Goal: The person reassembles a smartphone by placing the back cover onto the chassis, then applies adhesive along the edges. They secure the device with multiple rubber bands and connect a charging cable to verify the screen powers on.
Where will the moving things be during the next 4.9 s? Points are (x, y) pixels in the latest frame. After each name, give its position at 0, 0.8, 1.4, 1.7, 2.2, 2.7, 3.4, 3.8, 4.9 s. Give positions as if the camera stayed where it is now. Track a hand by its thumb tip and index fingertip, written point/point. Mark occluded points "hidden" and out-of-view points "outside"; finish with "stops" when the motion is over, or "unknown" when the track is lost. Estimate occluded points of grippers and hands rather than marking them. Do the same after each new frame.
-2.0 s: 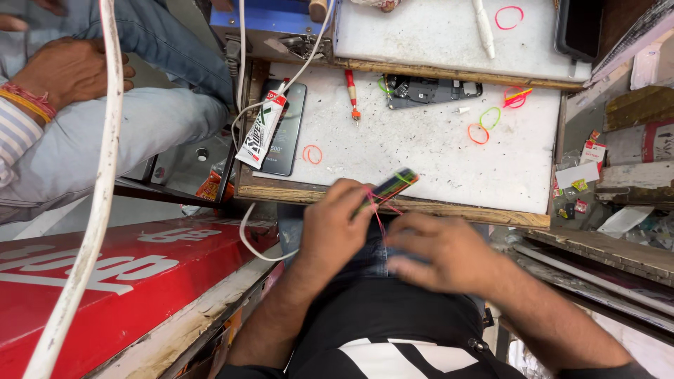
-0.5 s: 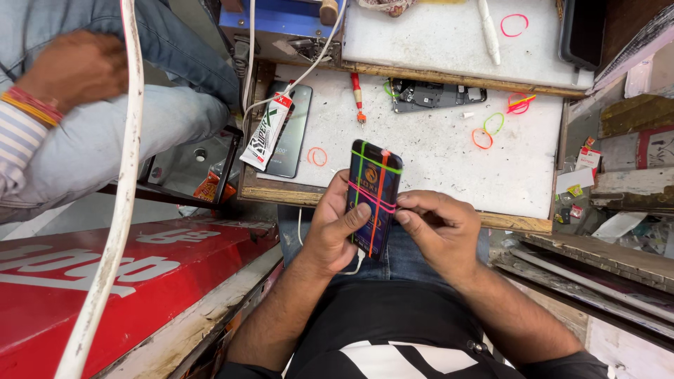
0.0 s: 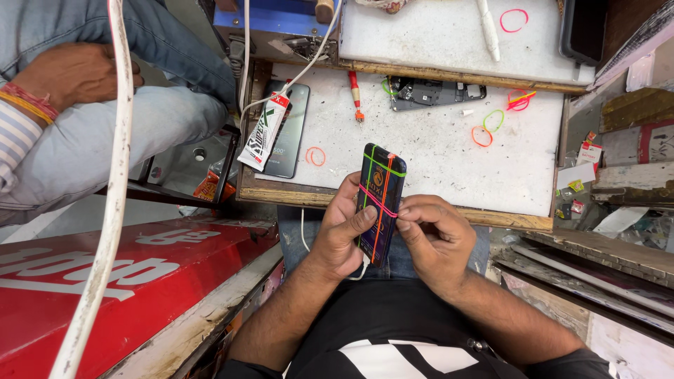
black smartphone wrapped in rubber bands: (379, 203) (398, 196) (438, 170) (435, 172) (389, 178) (377, 195) (395, 266) (368, 196) (413, 206)
pink rubber band: (379, 203) (393, 197) (441, 165) (439, 167) (394, 182) (384, 204) (385, 282) (376, 210) hidden
orange rubber band: (481, 136) (481, 136) (481, 136) (481, 136) (481, 136) (475, 134) (444, 213) (428, 177) (418, 205)
white charging cable: (360, 273) (291, 246) (390, 202) (387, 204) (333, 187) (343, 185) (367, 234) (322, 201) (404, 232)
left hand: (375, 209)/(376, 175) (389, 208)/(370, 179) (397, 207)/(391, 192) (392, 208)/(385, 195) (354, 180)/(356, 181) (373, 183)/(380, 175) (397, 263)/(410, 247) (373, 192)/(375, 180) (406, 220)/(408, 200)
right hand: (401, 220)/(405, 214) (414, 208)/(418, 173) (461, 172)/(461, 153) (458, 177)/(458, 162) (405, 206)/(397, 186) (476, 148)/(483, 142) (471, 185)/(439, 215) (574, 136)/(538, 166) (420, 196)/(412, 187)

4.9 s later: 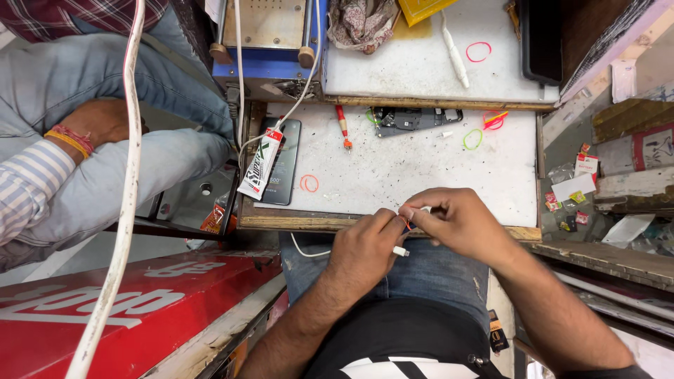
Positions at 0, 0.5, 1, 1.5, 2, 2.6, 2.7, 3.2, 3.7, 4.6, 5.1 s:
black smartphone wrapped in rubber bands: (405, 225) (413, 222) (420, 225) (414, 286) (353, 217) (371, 230) (371, 231) (393, 245) (401, 222) (403, 217) (390, 225)
pink rubber band: hidden hidden hidden (409, 301) (366, 219) (380, 244) (380, 245) (393, 260) hidden hidden (398, 242)
orange rubber band: (409, 223) (411, 222) (416, 222) (432, 263) (346, 182) (374, 198) (374, 199) (408, 219) (410, 217) (408, 208) (393, 195)
green rubber band: (473, 139) (473, 139) (473, 139) (473, 139) (473, 140) (401, 208) (400, 208) (406, 241) (396, 225) (390, 229) (391, 216)
white charging cable: (399, 251) (397, 256) (401, 262) (386, 256) (320, 214) (336, 225) (338, 227) (354, 228) (381, 252) (376, 243) (342, 230)
left hand: (401, 239)/(400, 219) (402, 240)/(402, 217) (406, 235)/(409, 213) (421, 280)/(425, 271) (352, 215)/(352, 196) (367, 226)/(375, 206) (368, 228)/(378, 207) (389, 248)/(388, 239) (390, 236)/(388, 220) (394, 241)/(389, 224) (387, 227)/(390, 210)
right hand: (412, 215)/(405, 207) (415, 191)/(423, 203) (412, 177)/(427, 209) (398, 216)/(413, 245) (466, 157)/(474, 143) (400, 206)/(391, 208) (398, 210)/(389, 209) (455, 273)/(437, 254) (456, 219)/(410, 172) (409, 274)/(407, 249) (423, 223)/(427, 212)

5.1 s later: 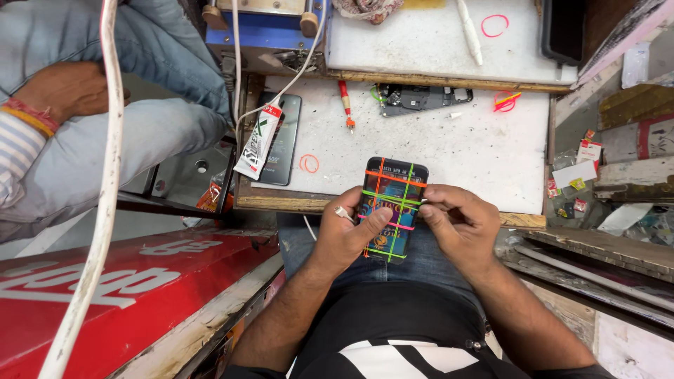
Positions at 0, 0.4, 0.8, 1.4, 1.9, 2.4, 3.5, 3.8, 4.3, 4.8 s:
black smartphone wrapped in rubber bands: (391, 208) (389, 206) (395, 207) (424, 183) (422, 156) (419, 162) (428, 161) (419, 164) (359, 172) (329, 151)
pink rubber band: (399, 226) (400, 222) (405, 223) (427, 181) (426, 145) (425, 153) (433, 160) (421, 163) (361, 165) (329, 146)
orange rubber band: (396, 178) (394, 173) (397, 173) (445, 216) (417, 178) (409, 179) (394, 189) (387, 193) (350, 201) (327, 181)
green rubber band: (394, 200) (393, 196) (397, 195) (437, 198) (419, 160) (415, 164) (408, 174) (398, 178) (354, 186) (327, 165)
white charging cable: (342, 213) (341, 213) (348, 212) (320, 211) (301, 231) (390, 201) (379, 204) (375, 207) (336, 242) (320, 229)
white and red glue tube: (259, 142) (259, 142) (259, 142) (259, 142) (259, 142) (259, 142) (259, 142) (259, 142) (259, 142) (267, 122)
left hand: (388, 211)/(392, 193) (387, 207)/(362, 185) (394, 206)/(368, 185) (337, 222)/(344, 182) (363, 212)/(381, 202) (390, 207)/(388, 195) (378, 208)/(379, 207) (374, 211)/(376, 211) (314, 168)/(310, 157) (281, 144)/(263, 120)
right hand: (425, 207)/(429, 196) (423, 212)/(426, 201) (427, 191)/(431, 187) (444, 192)/(429, 175) (433, 165)/(419, 159) (428, 171)/(415, 167) (418, 180)/(421, 165) (408, 183)/(410, 170) (363, 190)/(359, 170) (337, 169)/(331, 150)

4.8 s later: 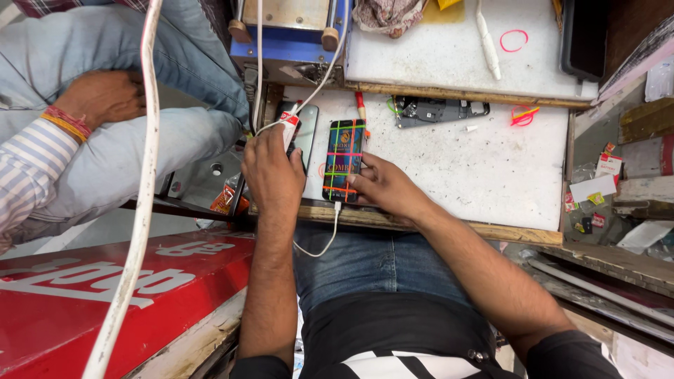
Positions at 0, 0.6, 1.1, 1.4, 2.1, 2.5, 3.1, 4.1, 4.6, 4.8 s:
white charging cable: (332, 237) (351, 214) stops
white and red glue tube: (284, 131) (430, 189) (520, 175) (508, 173) (499, 172) (496, 171) stops
small white glue cap: (471, 128) (471, 128) (474, 129) (476, 129) (481, 130) (490, 134) stops
left hand: (296, 151)/(280, 128) (380, 184)/(378, 166) (464, 136)/(466, 127) (450, 145)/(452, 140) (476, 136)/(484, 124) (486, 143)/(492, 126) (485, 144)/(489, 127) stops
right hand: (351, 178)/(345, 158) (424, 178)/(413, 168) (507, 179)/(501, 166) (492, 180)/(487, 170) (481, 180)/(480, 172) (477, 179)/(477, 167) stops

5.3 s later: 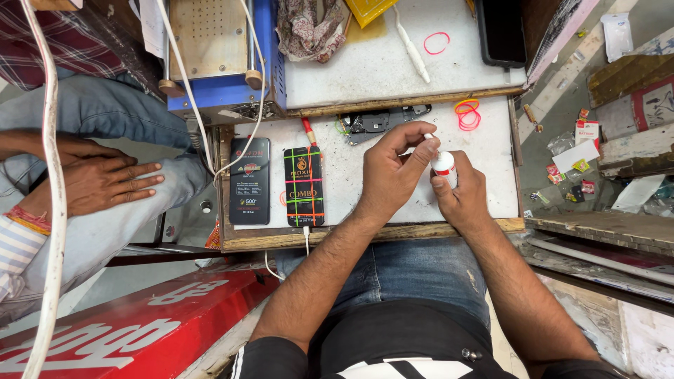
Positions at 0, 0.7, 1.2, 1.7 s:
white and red glue tube: (443, 168) (444, 168) (456, 155) (451, 39)
small white glue cap: (429, 137) (429, 138) (456, 132) (445, 5)
left hand: (434, 145)/(433, 129) (433, 145)/(433, 129) (431, 179)/(422, 138) (332, 196)/(308, 163)
right hand: (435, 178)/(438, 163) (435, 178)/(438, 164) (454, 163)/(454, 146) (444, 76)/(447, 37)

